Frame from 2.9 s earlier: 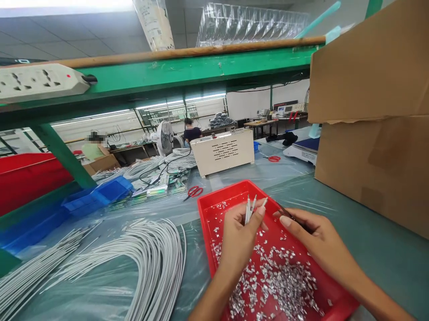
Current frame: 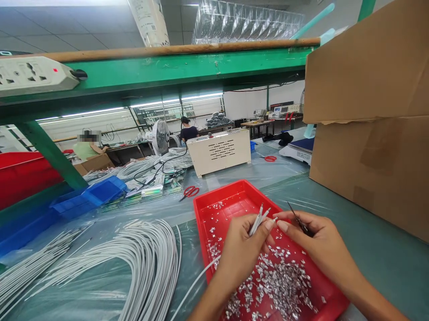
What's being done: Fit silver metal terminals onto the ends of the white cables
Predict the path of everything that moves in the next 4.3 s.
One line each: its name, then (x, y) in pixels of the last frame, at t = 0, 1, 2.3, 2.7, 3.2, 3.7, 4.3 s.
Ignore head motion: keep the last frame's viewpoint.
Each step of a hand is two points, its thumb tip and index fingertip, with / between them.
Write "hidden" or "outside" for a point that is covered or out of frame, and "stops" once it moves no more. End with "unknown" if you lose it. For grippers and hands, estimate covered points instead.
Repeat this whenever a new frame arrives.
small dark snips: (300, 222) (302, 219) (299, 216) (297, 217) (294, 214) (303, 221) (305, 223)
left hand: (272, 220)/(277, 238) (276, 223)/(277, 234) (276, 223)/(274, 246) (275, 226)/(277, 243) (276, 230)/(273, 229) (271, 221)/(279, 235) (272, 222)/(285, 240)
right hand: (278, 224)/(275, 219) (278, 220)/(273, 218) (279, 224)/(280, 227) (279, 224)/(281, 230) (279, 217)/(279, 227) (282, 222)/(274, 217) (279, 228)/(274, 226)

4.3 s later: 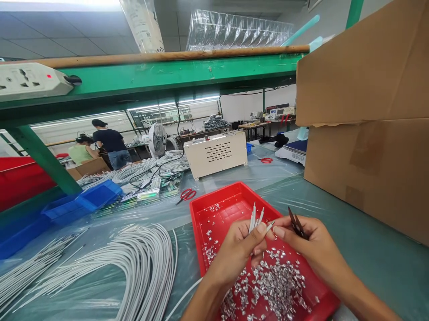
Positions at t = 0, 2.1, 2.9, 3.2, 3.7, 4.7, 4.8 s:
small dark snips: (296, 224) hidden (235, 247) (233, 254) (230, 257) (225, 263) (225, 262)
small bunch of white cables: (255, 223) (204, 266) (195, 259) (197, 258) (198, 264) (197, 283) (197, 284)
left hand: (265, 223)/(277, 241) (217, 261)/(221, 270) (209, 246)/(216, 243) (209, 245)/(216, 247) (212, 248)/(219, 253) (212, 261)/(218, 260) (211, 262)/(218, 260)

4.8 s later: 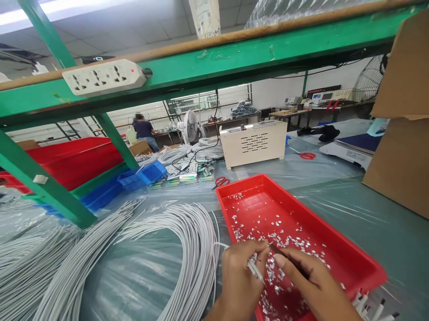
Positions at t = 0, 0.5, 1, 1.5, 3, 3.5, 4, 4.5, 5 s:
small dark snips: (283, 254) (301, 253) (301, 246) (302, 245) hidden hidden hidden (294, 252) (287, 256)
small bunch of white cables: (254, 266) (262, 276) (266, 276) (266, 265) (224, 245) (230, 238) (240, 230) (249, 246) (256, 250)
left hand: (267, 251)/(272, 250) (271, 255)/(279, 254) (275, 257)/(283, 255) (277, 252)/(283, 257) (226, 230)/(224, 220) (243, 224)/(239, 225) (246, 232)/(253, 222) (262, 236)/(266, 230) (267, 241)/(274, 254)
right hand: (276, 254)/(268, 256) (276, 253)/(278, 247) (282, 248)/(285, 252) (281, 249)/(285, 251) unknown

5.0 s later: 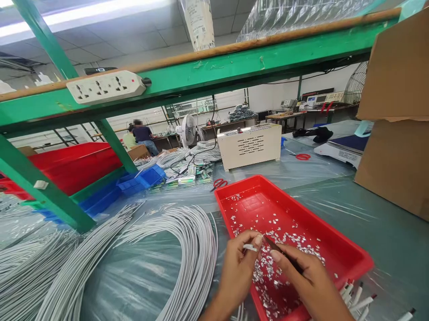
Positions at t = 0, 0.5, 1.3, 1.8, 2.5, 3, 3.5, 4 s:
small dark snips: (279, 251) (278, 251) (279, 252) (279, 255) (288, 255) (297, 248) (297, 246) (297, 250)
small bunch of white cables: (250, 246) (250, 248) (249, 248) (249, 250) (251, 261) (259, 274) (260, 271) (259, 264)
left hand: (261, 237)/(267, 249) (262, 237)/(268, 249) (265, 239)/(272, 243) (265, 245)/(268, 249) (269, 247)/(273, 250) (271, 255)/(277, 255) (276, 254)/(282, 253) (275, 253)/(286, 266)
right hand: (273, 251)/(261, 242) (272, 253)/(260, 242) (271, 253)/(260, 245) (270, 255)/(260, 249) (274, 254)/(271, 248) (275, 250)/(276, 247) (279, 247)/(280, 248) (276, 252)/(277, 248)

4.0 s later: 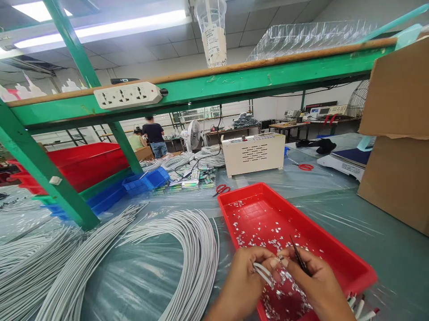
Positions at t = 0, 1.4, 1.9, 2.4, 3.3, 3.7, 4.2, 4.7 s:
small dark snips: (300, 259) hidden hidden hidden (285, 259) (284, 260) (284, 264) (299, 264)
small bunch of white cables: (262, 270) (211, 228) (238, 241) (249, 247) (253, 250) (253, 249) (251, 257) (254, 259)
left hand: (278, 259)/(289, 273) (200, 212)/(216, 208) (251, 233)/(254, 229) (261, 242)/(267, 243) (266, 246)/(274, 248) (267, 245)/(274, 261) (268, 254)/(270, 255) (276, 256)/(281, 259)

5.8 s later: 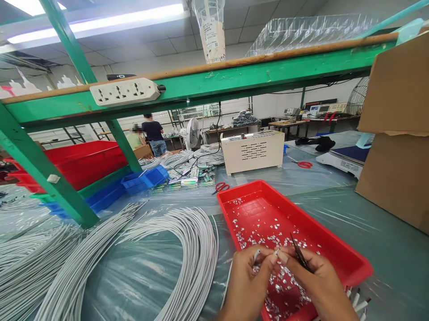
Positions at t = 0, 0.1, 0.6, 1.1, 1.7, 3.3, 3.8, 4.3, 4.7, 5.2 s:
small dark snips: (299, 254) (299, 254) (301, 252) (299, 255) (304, 261) hidden hidden (329, 274) (288, 254) (285, 259)
small bunch of white cables: (257, 258) (257, 259) (258, 258) (259, 255) (253, 253) (218, 234) (219, 216) (257, 249) (258, 248) (262, 250)
left hand: (276, 255)/(283, 261) (275, 257)/(280, 261) (278, 259)/(282, 261) (279, 258)/(286, 276) (281, 259)/(284, 268) (212, 209)/(228, 208) (223, 213)/(226, 202) (261, 250)/(268, 244) (265, 247)/(272, 249) (269, 249)/(276, 253)

